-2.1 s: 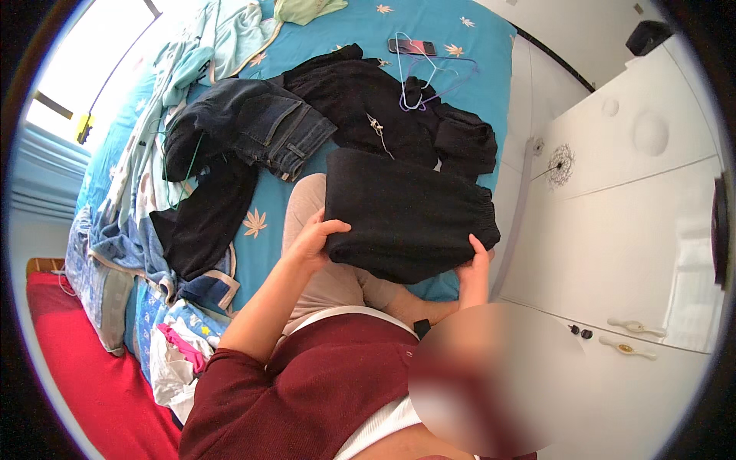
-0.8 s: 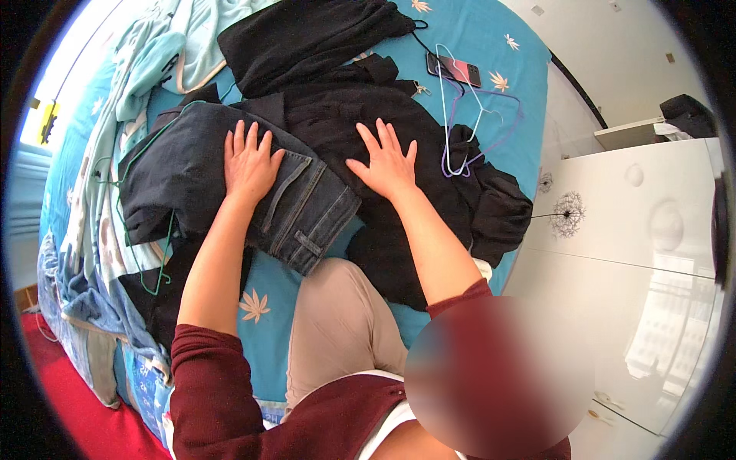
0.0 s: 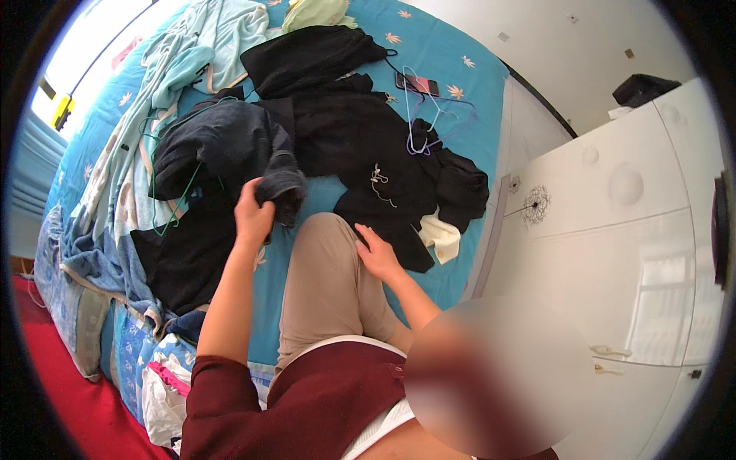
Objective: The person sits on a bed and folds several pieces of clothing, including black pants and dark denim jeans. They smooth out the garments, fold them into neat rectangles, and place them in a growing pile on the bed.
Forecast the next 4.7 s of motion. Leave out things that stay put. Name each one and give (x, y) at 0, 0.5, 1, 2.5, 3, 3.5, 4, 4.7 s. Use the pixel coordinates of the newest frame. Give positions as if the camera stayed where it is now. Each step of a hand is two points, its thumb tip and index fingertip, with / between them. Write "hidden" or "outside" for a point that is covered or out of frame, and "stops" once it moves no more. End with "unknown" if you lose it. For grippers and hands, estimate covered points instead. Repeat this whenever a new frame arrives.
dark denim jeans: (236, 149) (279, 260) (327, 312) (330, 280) (338, 258) (377, 259) (434, 270) (466, 290)
green wire hanger: (173, 190) (173, 190) (173, 190) (173, 190) (173, 190) (241, 187) (215, 227) (165, 225)
left hand: (266, 201)/(261, 179) (374, 327)/(386, 280) (430, 377)/(455, 338) (266, 246)/(269, 217) (314, 259)/(311, 260) (259, 249)/(257, 222) (174, 250)/(179, 246) (136, 288)/(128, 297)
right hand: (355, 242)/(356, 223) (416, 248)/(364, 246) (467, 273)/(422, 263) (453, 300)/(465, 268) (370, 268)/(372, 242) (451, 263)/(447, 239) (510, 271)/(497, 250) (475, 271)/(471, 240)

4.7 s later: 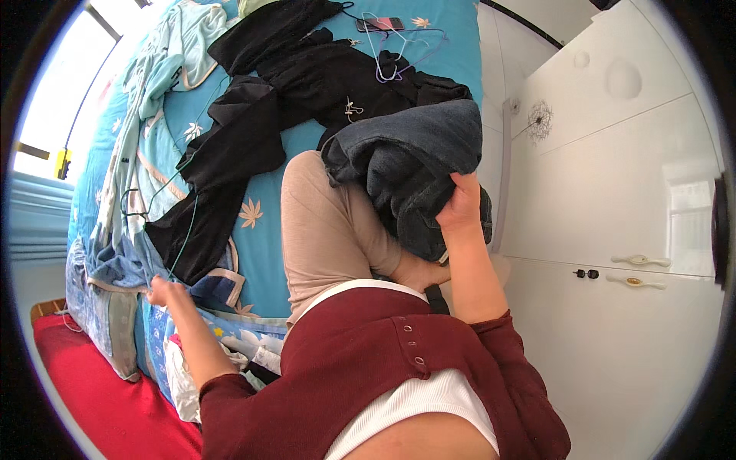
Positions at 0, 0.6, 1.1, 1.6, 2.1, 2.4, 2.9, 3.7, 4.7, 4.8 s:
dark denim jeans: (414, 161) (421, 167) (370, 152) (371, 166) (373, 193) (369, 197) (413, 194) (363, 217) (414, 236) (417, 234)
left hand: (154, 280)/(149, 292) (354, 152)/(357, 119) (266, 53)/(244, 25) (177, 81)/(145, 68) (166, 194)/(159, 173) (278, 186)/(281, 149) (362, 217)/(367, 209) (284, 227)/(293, 216) (366, 298)/(373, 265) (391, 294)/(401, 264)
right hand: (452, 164)/(441, 135) (446, 190)/(440, 149) (411, 258)/(434, 214) (466, 218)/(470, 205) (480, 191)/(481, 176) (449, 193)/(463, 175) (507, 228)/(507, 215) (459, 256)/(458, 259) (541, 253)/(541, 238) (545, 257)/(548, 240)

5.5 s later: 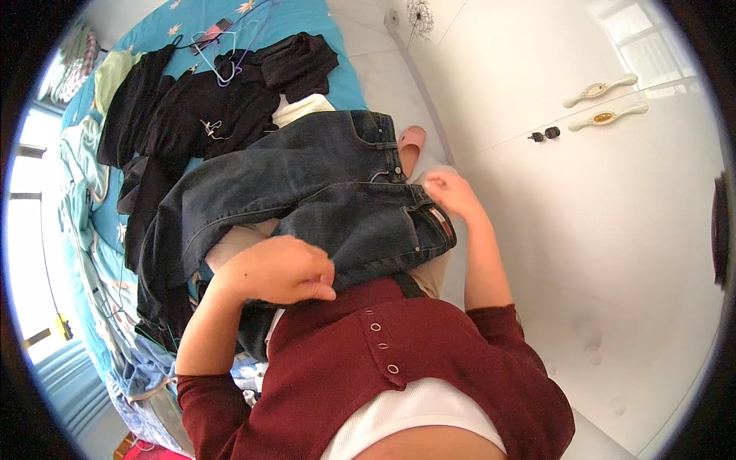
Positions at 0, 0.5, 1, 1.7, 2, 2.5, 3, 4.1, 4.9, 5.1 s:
dark denim jeans: (305, 198) (307, 197) (306, 193) (275, 203) (262, 206) (272, 198) (281, 193) (275, 201) (281, 206) (276, 202)
left hand: (333, 292)/(326, 284) (400, 196)/(400, 177) (404, 203)/(404, 190) (394, 209)/(394, 197) (396, 214)/(387, 203) (390, 206)/(387, 201) (386, 208)/(376, 198) (388, 205)/(387, 200) (179, 222)/(166, 201) (170, 236)/(163, 223)
right hand: (425, 188)/(427, 181) (395, 171)/(401, 177) (418, 168)/(415, 170) (412, 201)/(412, 198) (409, 209)/(410, 204) (410, 201)/(407, 200) (395, 202)/(400, 184) (399, 204)/(407, 192) (432, 152)/(420, 141) (378, 122)/(367, 105)

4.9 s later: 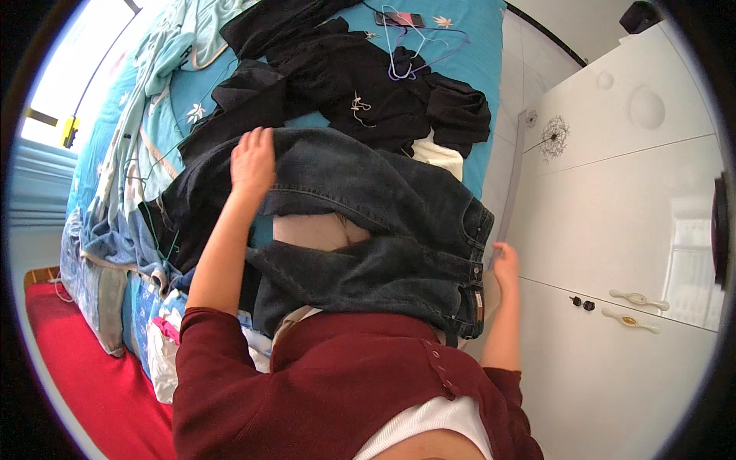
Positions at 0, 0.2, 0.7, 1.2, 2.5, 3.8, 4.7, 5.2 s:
dark denim jeans: (368, 219) (363, 209) (351, 204) (359, 96) (307, 160) (305, 129) (271, 131) (311, 111)
left hand: (267, 157)/(270, 130) (243, 157)/(244, 141) (214, 154)/(216, 147) (142, 108)/(141, 98) (161, 231)/(160, 226) (186, 173)/(174, 166) (82, 227)/(76, 211) (147, 170)/(129, 159)
right hand: (498, 257)/(495, 242) (478, 207)/(481, 187) (491, 202)/(499, 199) (539, 69)/(546, 70) (419, 159)/(412, 156) (408, 83)/(412, 82) (513, 81)/(506, 78) (356, 40)/(357, 19)

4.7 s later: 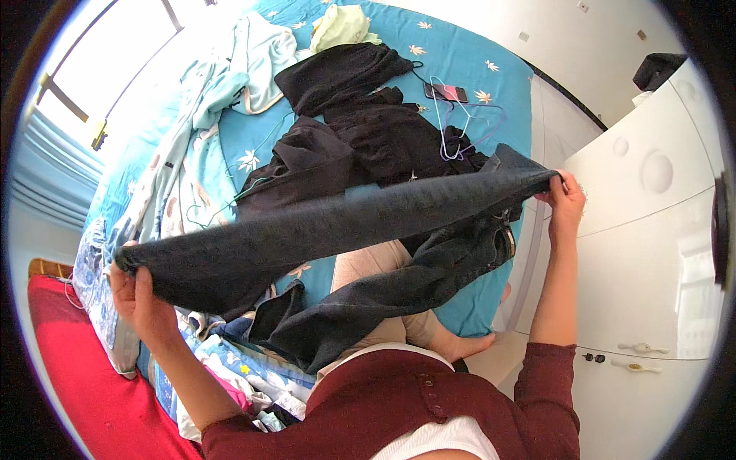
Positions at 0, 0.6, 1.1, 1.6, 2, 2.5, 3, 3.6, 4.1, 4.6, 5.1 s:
dark denim jeans: (379, 224) (372, 184) (352, 193) (352, 189) (362, 195) (397, 199) (444, 211) (411, 204) (418, 217) (435, 223) (428, 240)
left hand: (138, 268)/(130, 247) (192, 208)/(173, 192) (214, 248)/(215, 256) (190, 255)/(190, 254) (177, 255)/(182, 268) (335, 298)/(331, 273) (402, 375)/(407, 354) (291, 236)/(296, 243) (257, 228)/(257, 236) (332, 349)/(330, 331) (323, 357)/(324, 344)
right hand: (552, 175)/(546, 172) (418, 120)/(420, 99) (424, 208)/(423, 171) (423, 207)/(421, 172) (422, 206)/(418, 174) (502, 236)/(518, 234) (561, 231)/(571, 227) (437, 233)/(438, 228) (458, 238)/(462, 234) (488, 287)/(491, 290) (459, 314)/(460, 305)

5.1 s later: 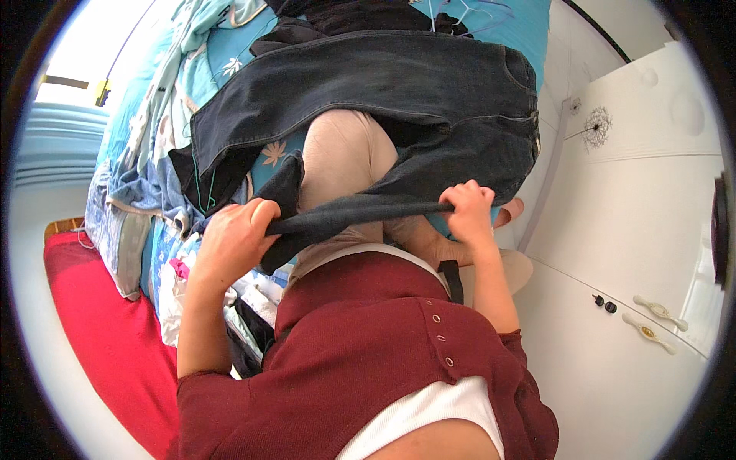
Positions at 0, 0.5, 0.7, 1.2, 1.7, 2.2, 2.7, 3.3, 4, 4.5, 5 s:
dark denim jeans: (397, 109) (370, 109) (363, 108) (358, 112) (363, 115) (353, 120) (344, 133) (274, 164) (313, 139) (294, 153) (356, 111)
left hand: (270, 237)/(266, 219) (175, 208)/(179, 197) (178, 202)/(172, 196) (193, 196)/(180, 182) (222, 218)/(209, 209) (239, 231)/(240, 228) (240, 237)/(225, 205) (208, 204)/(196, 181) (190, 194)/(188, 186) (191, 226)/(180, 234) (229, 234)/(190, 177)
right hand: (446, 209)/(447, 198) (523, 194)/(522, 175) (523, 188)/(520, 168) (388, 194)/(381, 141) (264, 204)/(264, 192) (313, 206)/(310, 197) (311, 211)/(294, 201) (255, 135)/(265, 127) (318, 140)/(320, 136) (305, 132)/(304, 129) (229, 215)/(227, 195)

